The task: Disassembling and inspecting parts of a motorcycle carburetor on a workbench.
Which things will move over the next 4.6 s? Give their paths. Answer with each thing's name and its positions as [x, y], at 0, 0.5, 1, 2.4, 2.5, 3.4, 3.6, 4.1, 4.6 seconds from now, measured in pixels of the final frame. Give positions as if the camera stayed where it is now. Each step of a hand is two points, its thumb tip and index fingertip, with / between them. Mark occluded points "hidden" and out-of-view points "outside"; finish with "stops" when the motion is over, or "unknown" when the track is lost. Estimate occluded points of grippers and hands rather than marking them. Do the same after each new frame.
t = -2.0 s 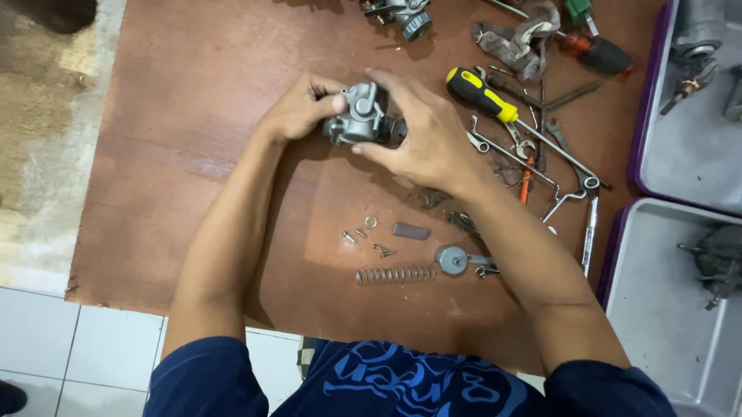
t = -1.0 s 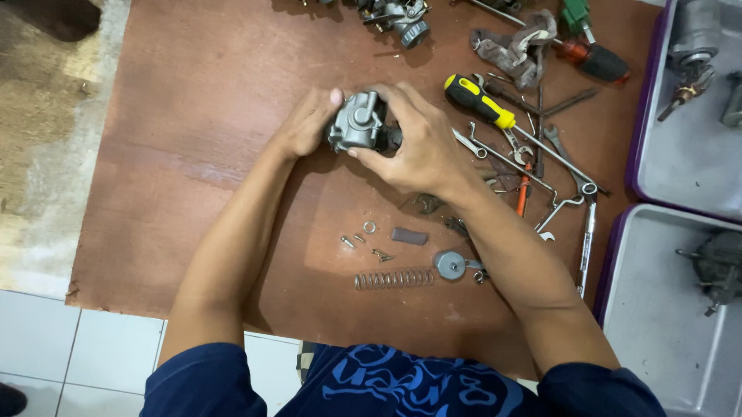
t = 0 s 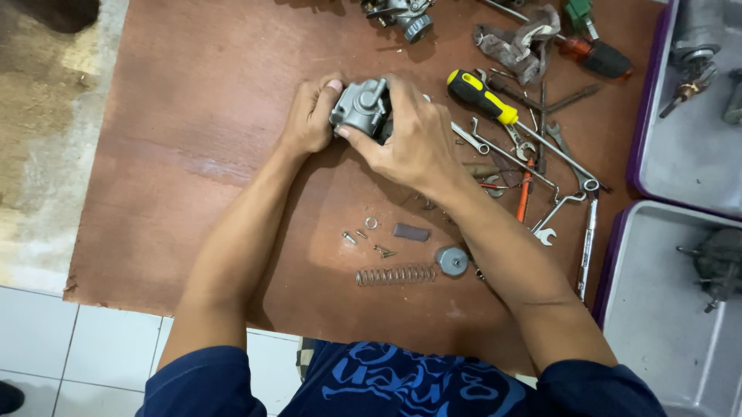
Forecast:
silver float bowl cover: [362, 107] [360, 110] [360, 110] [374, 194] stops
right hand: [349, 127]/[379, 82] [348, 136]/[378, 88] [351, 136]/[381, 86] [386, 221]/[374, 169] [382, 221]/[369, 170] [388, 175]/[387, 117] [388, 176]/[385, 124] [391, 170]/[387, 125] [389, 166]/[384, 118]

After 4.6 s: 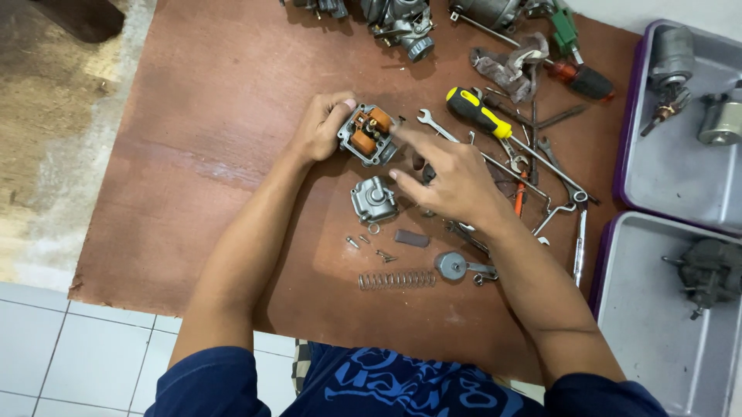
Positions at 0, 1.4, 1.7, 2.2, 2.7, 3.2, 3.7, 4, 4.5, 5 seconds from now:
left hand: [353, 104]/[349, 126] [354, 105]/[351, 127] [353, 104]/[350, 127] [352, 104]/[350, 126] [354, 104]/[352, 127] [354, 104]/[351, 128] [355, 104]/[350, 128] [353, 102]/[347, 125] [358, 99]/[352, 125] [361, 101]/[372, 125]
right hand: [393, 173]/[390, 128] [392, 171]/[392, 134] [383, 188]/[372, 152] [382, 187]/[373, 152] [389, 183]/[380, 150] [401, 147]/[370, 122] [399, 146]/[371, 116] [430, 166]/[421, 133] [422, 165]/[416, 144] [396, 167]/[399, 114]

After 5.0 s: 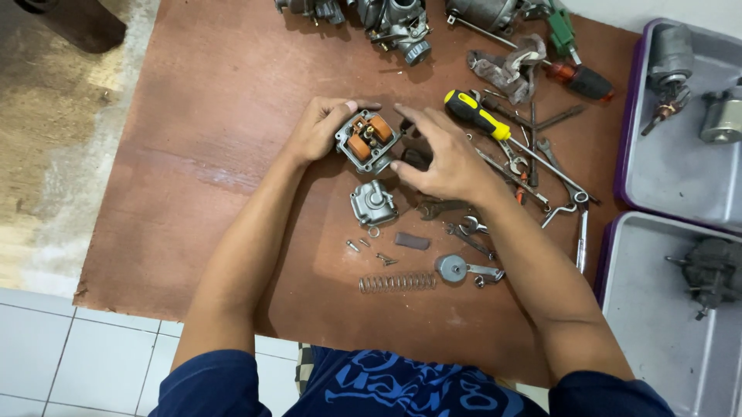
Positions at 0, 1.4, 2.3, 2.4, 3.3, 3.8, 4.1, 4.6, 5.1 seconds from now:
wooden-handled pick tool: hidden hidden hidden hidden [476, 182] [474, 184] [478, 182] [479, 134] [397, 107]
left hand: [359, 105]/[370, 129] [346, 113]/[379, 108] [355, 125]/[379, 104] [354, 120]/[380, 102] [344, 111]/[375, 108] [340, 109]/[377, 112] [338, 109]/[376, 110] [344, 108]/[376, 108] [346, 116]/[379, 111]
right hand: [396, 169]/[397, 117] [404, 156]/[413, 158] [468, 181]/[468, 175] [481, 176]/[472, 166] [510, 191]/[507, 174] [497, 189]/[503, 183] [505, 188]/[507, 180] [494, 162]/[490, 147] [388, 156]/[396, 137]

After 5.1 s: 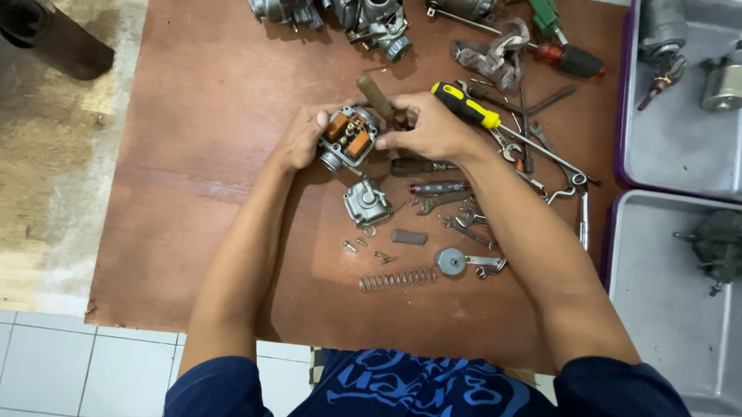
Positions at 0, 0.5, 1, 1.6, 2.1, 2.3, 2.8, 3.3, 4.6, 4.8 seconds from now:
wooden-handled pick tool: [379, 101] [382, 115] [417, 73] [419, 51] [389, 47] [389, 47] [386, 49] [384, 51] [388, 45] [393, 41]
left hand: [326, 115]/[363, 107] [314, 110]/[349, 79] [341, 144]/[355, 88] [345, 154]/[357, 104] [345, 154]/[357, 109] [344, 148]/[359, 108] [344, 146]/[358, 110] [341, 138]/[356, 113] [333, 128]/[330, 141] [336, 134]/[335, 139]
right hand: [376, 151]/[382, 131] [368, 165]/[375, 124] [407, 111]/[394, 91] [394, 88]/[390, 85] [380, 82]/[373, 78] [376, 87]/[371, 83] [371, 90]/[366, 87] [369, 91]/[363, 90] [369, 87]/[365, 87] [373, 88]/[368, 86]

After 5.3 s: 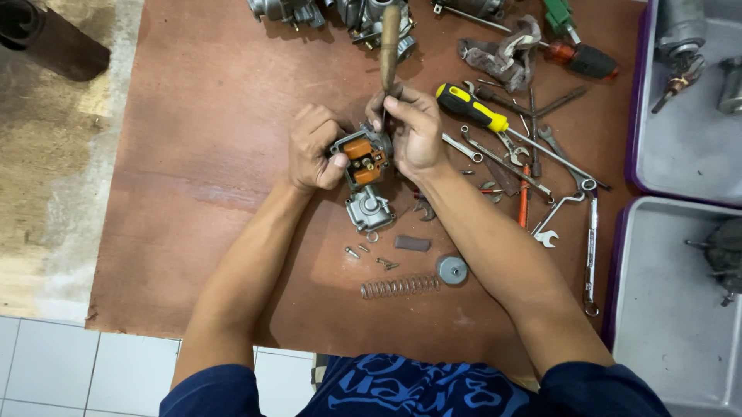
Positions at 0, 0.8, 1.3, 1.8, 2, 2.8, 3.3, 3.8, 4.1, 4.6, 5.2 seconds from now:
gray metal carburetor body: [361, 159] [361, 161] [359, 159] [359, 157] [358, 153] [353, 127] stops
orange twin carburetor float: [363, 162] [364, 165] [363, 165] [362, 160] [358, 154] [353, 123] [351, 121] stops
wooden-handled pick tool: [390, 56] [375, 60] [368, 66] [362, 59] [386, 36] [386, 118] [389, 127] [403, 139] [394, 248] [392, 268] [384, 108]
thin metal float pin: hidden hidden hidden hidden hidden hidden hidden hidden [386, 232] [387, 256] [387, 264]
left hand: [343, 158]/[342, 144] [348, 165]/[343, 145] [348, 164]/[342, 147] [342, 156]/[340, 143] [340, 143]/[338, 143] [328, 113]/[327, 130] [326, 109]/[326, 129] [326, 112]/[324, 130] [326, 113]/[321, 130] [326, 114]/[325, 131] [321, 111]/[321, 129]
right hand: [388, 101]/[376, 105] [379, 111]/[369, 116] [375, 112]/[370, 119] [373, 107]/[369, 115] [377, 91]/[372, 91] [380, 128]/[383, 128] [384, 132]/[386, 132] [393, 151]/[397, 144] [413, 238]/[402, 227] [415, 256]/[417, 257] [392, 152]/[387, 100]

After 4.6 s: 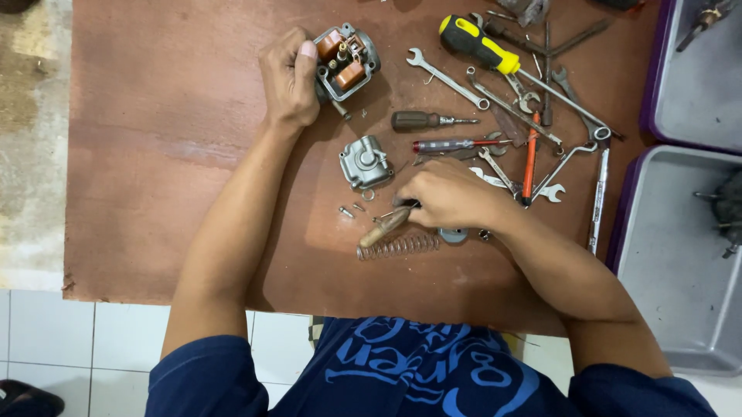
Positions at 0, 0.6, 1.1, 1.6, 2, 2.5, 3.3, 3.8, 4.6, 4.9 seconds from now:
gray metal carburetor body: [344, 64] [340, 61] [337, 80] [338, 82] [341, 82] [345, 78] [345, 78] [346, 77] [337, 62] [333, 61]
orange twin carburetor float: [340, 61] [335, 57] [342, 70] [344, 70] [350, 66] [355, 149] [366, 147] [354, 153] [377, 108] [381, 107]
wooden-handled pick tool: [387, 226] [381, 40] [347, 48] [345, 46] [353, 39] [404, 56] [377, 140] [375, 139] [401, 59] [396, 72]
left hand: [310, 48]/[309, 71] [303, 44]/[304, 68] [308, 51]/[309, 73] [309, 54]/[334, 45] [309, 57]/[307, 82] [310, 60]/[308, 85] [310, 59]/[306, 85] [311, 59]/[307, 86] [294, 42]/[297, 79] [292, 41]/[298, 77]
right hand: [412, 213]/[413, 214] [389, 96]/[385, 30] [363, 97]/[336, 36] [365, 91]/[340, 35] [371, 90]/[345, 22] [414, 92]/[402, 42] [389, 171]/[378, 125] [389, 159]/[379, 119] [403, 96]/[416, 96] [394, 104]/[411, 99]

